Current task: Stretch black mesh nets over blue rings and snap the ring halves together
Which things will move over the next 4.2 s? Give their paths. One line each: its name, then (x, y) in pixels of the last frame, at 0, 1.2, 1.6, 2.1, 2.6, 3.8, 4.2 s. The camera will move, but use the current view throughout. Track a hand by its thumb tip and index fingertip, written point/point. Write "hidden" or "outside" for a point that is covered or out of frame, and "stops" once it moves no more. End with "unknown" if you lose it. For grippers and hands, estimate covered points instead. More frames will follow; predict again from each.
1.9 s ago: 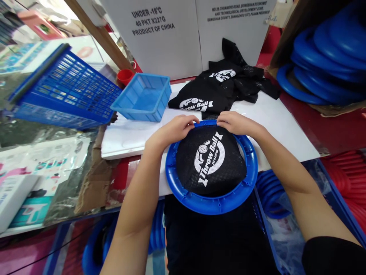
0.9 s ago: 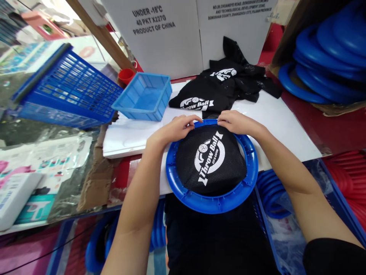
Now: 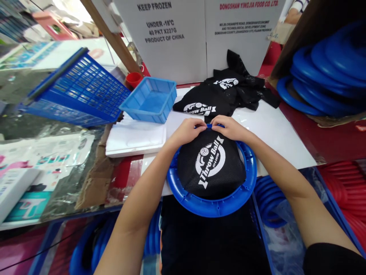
blue ring with black mesh net: (212, 169) (212, 169) (213, 169) (210, 171) (211, 164) (220, 169) (220, 167)
left hand: (204, 128)/(207, 130) (205, 127)/(207, 127) (209, 133)/(210, 131) (209, 135)/(210, 131) (192, 131)/(199, 126) (198, 136)/(197, 138) (197, 132)/(199, 135)
right hand: (212, 127)/(213, 131) (211, 127)/(212, 131) (220, 126)/(219, 128) (218, 135)/(216, 136) (223, 128)/(226, 129) (226, 134)/(226, 134) (226, 127)/(227, 130)

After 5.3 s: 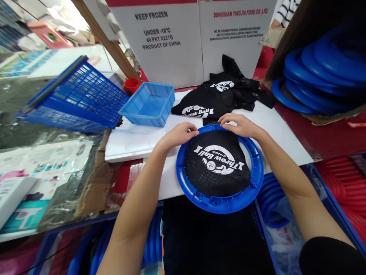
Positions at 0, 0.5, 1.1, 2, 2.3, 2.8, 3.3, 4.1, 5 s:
blue ring with black mesh net: (220, 168) (219, 167) (223, 176) (223, 176) (222, 176) (221, 177) (219, 176) (218, 176) (215, 164)
left hand: (199, 132)/(198, 136) (207, 146)/(209, 138) (209, 141)/(209, 140) (207, 135)/(206, 138) (207, 135)/(206, 138) (213, 136)/(213, 138) (209, 134)/(211, 137) (208, 137)/(208, 138) (198, 134)/(196, 138)
right hand: (222, 127)/(218, 129) (217, 145)/(212, 138) (218, 141)/(215, 139) (220, 133)/(221, 135) (218, 134)/(218, 137) (214, 137)/(214, 139) (212, 133)/(211, 136) (211, 134)/(212, 136) (223, 131)/(226, 132)

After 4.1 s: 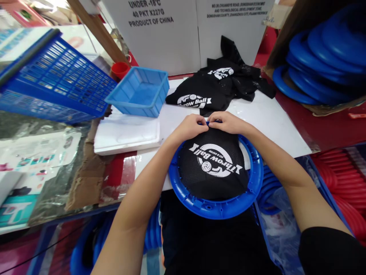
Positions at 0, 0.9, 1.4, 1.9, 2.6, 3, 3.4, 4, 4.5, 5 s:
blue ring with black mesh net: (216, 168) (212, 156) (215, 156) (214, 158) (211, 155) (216, 156) stops
left hand: (206, 128)/(206, 129) (195, 125)/(192, 130) (197, 123)/(196, 124) (202, 122)/(200, 125) (209, 137)/(204, 131) (200, 135)/(194, 135) (194, 128)/(192, 128) (191, 125)/(191, 126) (189, 125)/(191, 120) (190, 125)/(191, 119)
right hand: (208, 125)/(209, 127) (221, 122)/(224, 123) (222, 141)/(226, 134) (221, 133)/(223, 133) (225, 137)/(229, 133) (227, 130)/(230, 127) (226, 120)/(229, 120) (225, 116)/(225, 118) stops

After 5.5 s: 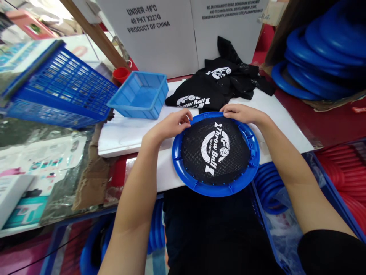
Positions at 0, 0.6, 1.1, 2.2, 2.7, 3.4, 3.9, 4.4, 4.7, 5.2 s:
blue ring with black mesh net: (216, 154) (215, 153) (215, 153) (217, 157) (217, 157) (216, 158) (219, 165) (217, 165) stops
left hand: (189, 125)/(191, 121) (187, 126)/(192, 126) (200, 129)/(201, 126) (196, 124)/(198, 123) (195, 124)/(198, 124) (202, 124)/(205, 123) (205, 130)/(207, 128) (202, 126)/(206, 128) (203, 124)/(205, 127) (203, 123)/(206, 123)
right hand: (222, 116)/(224, 119) (223, 115)/(220, 117) (221, 117)/(217, 118) (216, 116)/(213, 119) (215, 116)/(213, 119) (211, 121)/(211, 123) (211, 125)/(213, 125) (210, 122)/(212, 124) stops

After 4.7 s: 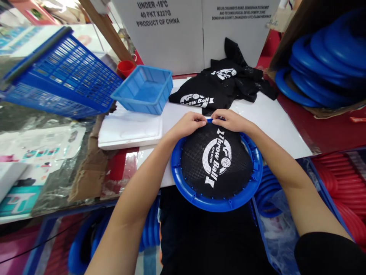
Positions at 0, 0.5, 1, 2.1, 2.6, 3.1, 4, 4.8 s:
blue ring with black mesh net: (217, 163) (216, 163) (216, 163) (221, 154) (226, 147) (221, 155) (218, 160) (219, 158)
left hand: (205, 123)/(207, 126) (205, 122)/(209, 122) (206, 122)/(205, 119) (199, 125)/(199, 119) (213, 132)/(215, 123) (210, 139)/(208, 128) (204, 125)/(201, 126) (204, 121)/(204, 122)
right hand: (212, 121)/(213, 123) (212, 121)/(213, 123) (212, 122)/(213, 123) (224, 119)/(225, 119) (219, 136)/(215, 122) (225, 135)/(222, 128) (222, 120)/(221, 122) (224, 118)/(221, 120)

